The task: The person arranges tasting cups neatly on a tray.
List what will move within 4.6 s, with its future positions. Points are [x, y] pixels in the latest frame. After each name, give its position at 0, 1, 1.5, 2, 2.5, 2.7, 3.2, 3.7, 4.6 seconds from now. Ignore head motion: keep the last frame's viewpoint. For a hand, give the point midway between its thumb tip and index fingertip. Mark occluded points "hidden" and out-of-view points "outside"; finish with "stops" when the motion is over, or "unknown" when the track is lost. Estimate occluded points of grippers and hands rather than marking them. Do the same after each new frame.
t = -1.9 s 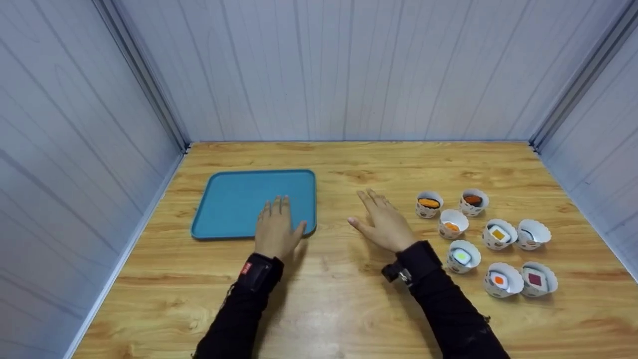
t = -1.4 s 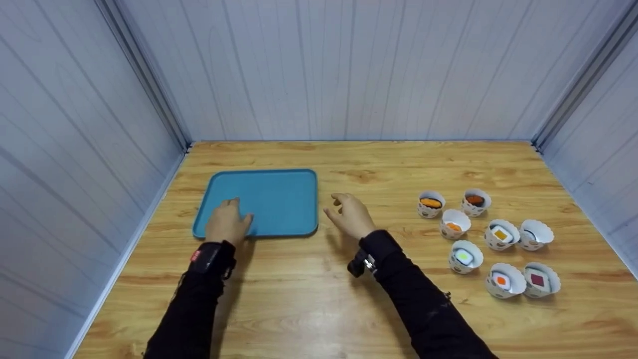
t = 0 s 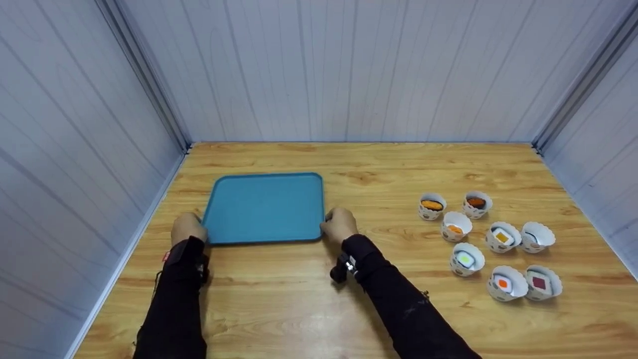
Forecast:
teal plastic tray: [265, 207] [288, 224] [306, 232] [330, 245] [349, 256] [354, 260] stops
left hand: [198, 227] [221, 228] [237, 232] [258, 243] [277, 255] stops
right hand: [325, 223] [350, 233] [368, 245] [395, 260] [418, 271] [423, 274] [438, 255] [529, 240] [531, 261]

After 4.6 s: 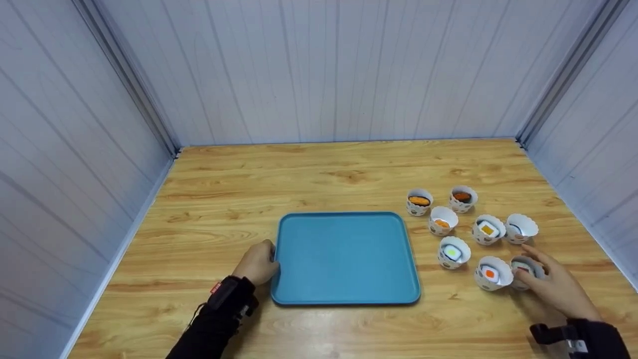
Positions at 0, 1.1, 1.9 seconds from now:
paper cup with maroon-centered sushi: [527, 272] [529, 271] [465, 213]
right hand: [516, 252] [520, 261] [457, 206]

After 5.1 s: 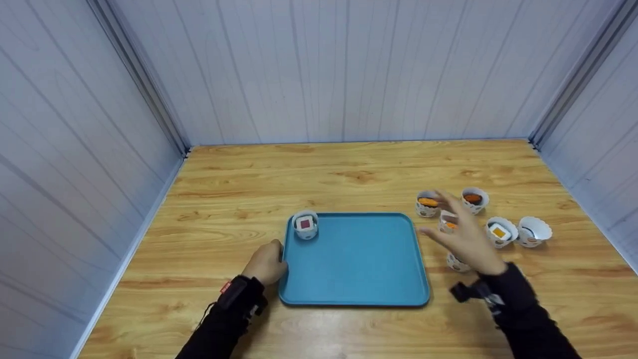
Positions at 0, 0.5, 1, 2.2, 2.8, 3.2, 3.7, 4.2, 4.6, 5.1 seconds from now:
paper cup with red-orange-centered sushi: [504, 277] [504, 277] [504, 277] [478, 231] [393, 210] [355, 212] [339, 219] stops
right hand: [425, 207] [494, 238] [494, 262] [468, 223] [386, 200] [348, 206] [333, 214] [332, 217] [339, 210] [385, 203]

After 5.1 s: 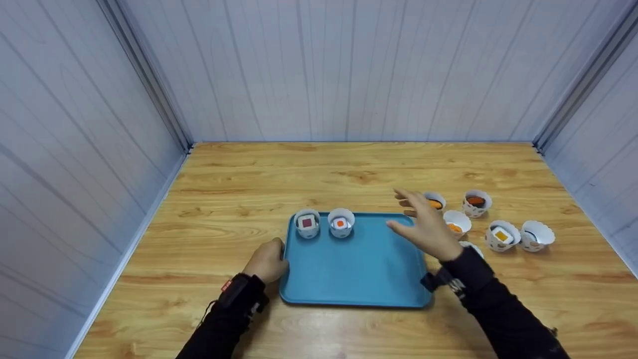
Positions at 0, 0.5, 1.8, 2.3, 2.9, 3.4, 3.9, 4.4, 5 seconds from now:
paper cup with green-centered sushi: [473, 250] [473, 250] [457, 247] [416, 228] [374, 221] stops
right hand: [388, 204] [442, 223] [450, 240] [409, 221] [368, 214] [364, 218] [377, 211] [435, 205] [449, 217]

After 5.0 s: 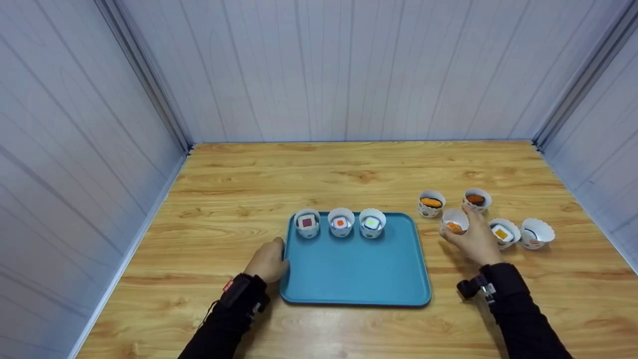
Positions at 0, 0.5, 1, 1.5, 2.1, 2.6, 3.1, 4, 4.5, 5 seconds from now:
paper cup with orange salmon sushi: [454, 223] [453, 223] [441, 216] [409, 221] [399, 225] stops
right hand: [449, 215] [449, 218] [436, 211] [404, 215] [393, 219] [409, 214] [475, 203] [549, 224] [534, 231] [534, 225]

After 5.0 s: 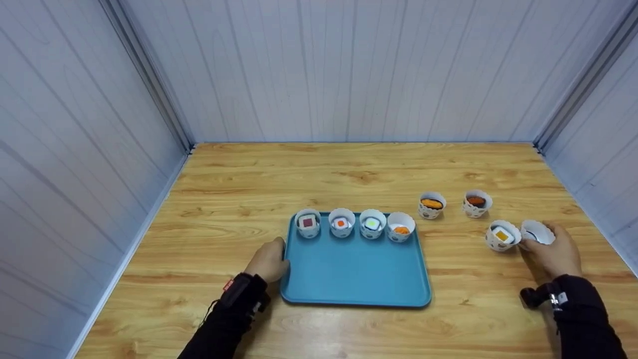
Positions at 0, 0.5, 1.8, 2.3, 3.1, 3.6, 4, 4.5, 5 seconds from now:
paper cup with pale pink sushi: [536, 234] [537, 224] [335, 243] [308, 264] stops
right hand: [534, 227] [533, 218] [327, 241] [301, 261] [328, 234] [414, 211] [479, 206] [491, 221] [495, 229]

